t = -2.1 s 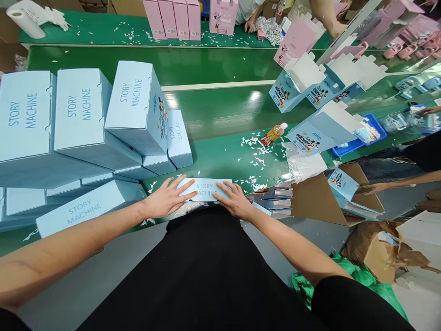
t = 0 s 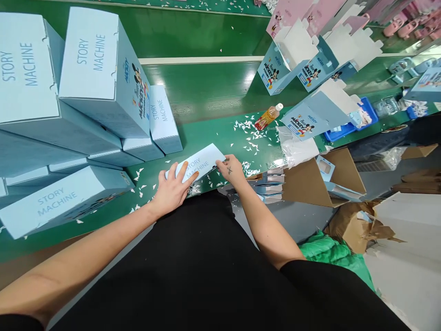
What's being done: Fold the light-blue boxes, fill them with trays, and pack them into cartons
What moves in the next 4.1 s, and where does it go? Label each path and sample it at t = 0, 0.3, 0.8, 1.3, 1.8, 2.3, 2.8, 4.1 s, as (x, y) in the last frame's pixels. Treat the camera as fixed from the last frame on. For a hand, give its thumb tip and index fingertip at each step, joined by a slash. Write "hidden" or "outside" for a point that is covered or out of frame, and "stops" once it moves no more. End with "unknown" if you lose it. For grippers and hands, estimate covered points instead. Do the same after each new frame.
right hand: (217, 161)/(222, 159) (217, 162)/(222, 160) (217, 162)/(218, 164) (214, 161)/(220, 165) (214, 166)/(217, 152) (211, 170)/(204, 165) (211, 175)/(203, 166) (204, 163)/(208, 173)

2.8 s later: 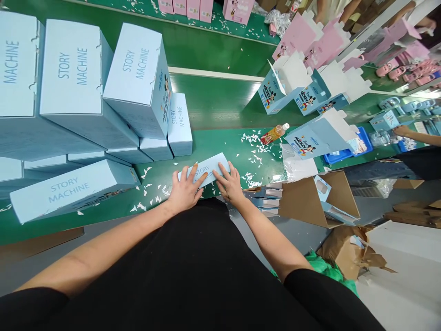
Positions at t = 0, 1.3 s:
right hand: (219, 181)/(212, 172) (213, 169)/(215, 179)

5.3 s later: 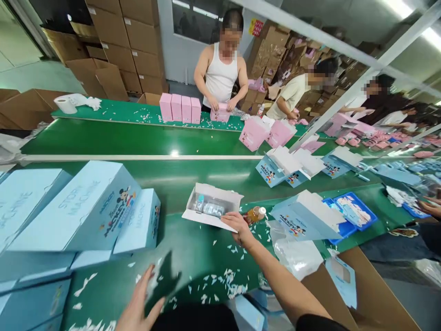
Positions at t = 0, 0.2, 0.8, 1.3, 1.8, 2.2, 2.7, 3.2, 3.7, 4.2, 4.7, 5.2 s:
light-blue Story Machine box: (212, 208) (203, 263) (201, 287) (195, 272) (200, 288) (206, 291) (206, 287) (208, 283) (205, 283) (202, 282) (197, 265) (196, 262)
right hand: (226, 224)/(221, 219) (228, 279)/(217, 269) (222, 307)/(216, 285) (219, 267)/(229, 254) (235, 275)/(225, 277) (222, 295)/(217, 286) (182, 301)/(180, 298) (226, 276)/(227, 247) (222, 293)/(212, 282) (223, 295)/(211, 284) (228, 261)/(230, 252) (209, 251)/(206, 269)

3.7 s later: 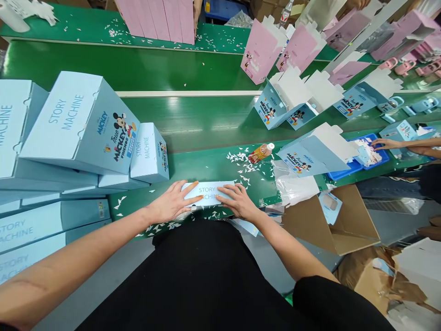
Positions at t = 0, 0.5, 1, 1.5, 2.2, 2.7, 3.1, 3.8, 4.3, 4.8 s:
light-blue Story Machine box: (209, 194) (207, 195) (202, 186) (200, 184) (201, 183) (200, 182) (201, 182) (201, 181) (177, 198) (147, 200)
light-blue Story Machine box: (279, 99) (279, 99) (279, 99) (279, 99) (279, 99) (279, 99) (279, 99) (279, 99) (279, 99) (250, 94)
left hand: (190, 207)/(203, 197) (185, 209)/(200, 201) (190, 207)/(193, 193) (193, 204)/(190, 191) (192, 205)/(190, 191) (193, 206)/(190, 191) (190, 207)/(191, 190) (187, 209)/(191, 189) (146, 215)/(160, 193) unknown
right hand: (225, 204)/(216, 197) (226, 206)/(215, 199) (230, 185)/(232, 179) (213, 178)/(211, 191) (199, 199)/(201, 211) (194, 200)/(195, 216) (188, 202)/(194, 216) (184, 209)/(191, 215) (218, 177)/(219, 185) (249, 110)/(256, 100)

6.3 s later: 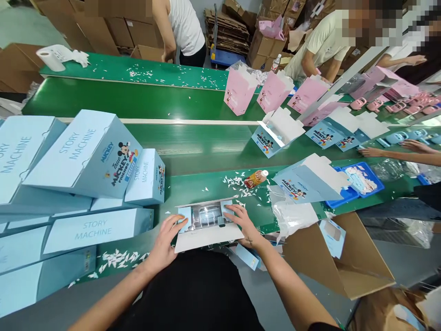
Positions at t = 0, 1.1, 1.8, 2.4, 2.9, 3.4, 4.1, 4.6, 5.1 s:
light-blue Story Machine box: (207, 225) (207, 224) (213, 230) (212, 227) (214, 224) (213, 227) (210, 224) (204, 217) (203, 216)
left hand: (185, 238)/(190, 222) (184, 243)/(198, 228) (209, 228)/(219, 214) (205, 219)/(219, 208) (210, 215)/(218, 204) (212, 220)/(222, 213) (171, 240)/(184, 224) (191, 229)/(194, 231) (188, 228)/(189, 236)
right hand: (229, 238)/(224, 213) (225, 254)/(218, 234) (226, 234)/(226, 233) (225, 230)/(225, 224) (226, 228)/(228, 221) (232, 234)/(227, 225) (235, 237)/(224, 228) (222, 222)/(219, 216) (231, 226)/(230, 209)

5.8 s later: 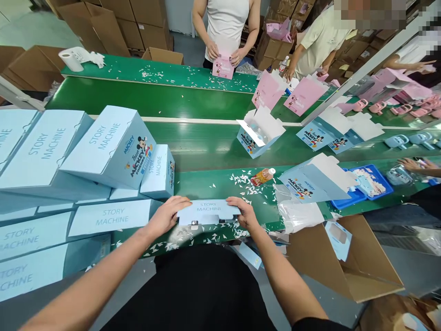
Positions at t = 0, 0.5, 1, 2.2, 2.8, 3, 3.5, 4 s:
left hand: (180, 210)/(192, 204) (196, 223)/(196, 205) (194, 219)/(200, 205) (193, 222)/(206, 212) (193, 220)/(207, 211) (194, 223)/(207, 214) stops
right hand: (237, 206)/(227, 203) (224, 221)/(220, 216) (191, 221)/(194, 219) (239, 207)/(232, 203) (226, 217)/(219, 212) (227, 220)/(219, 215) stops

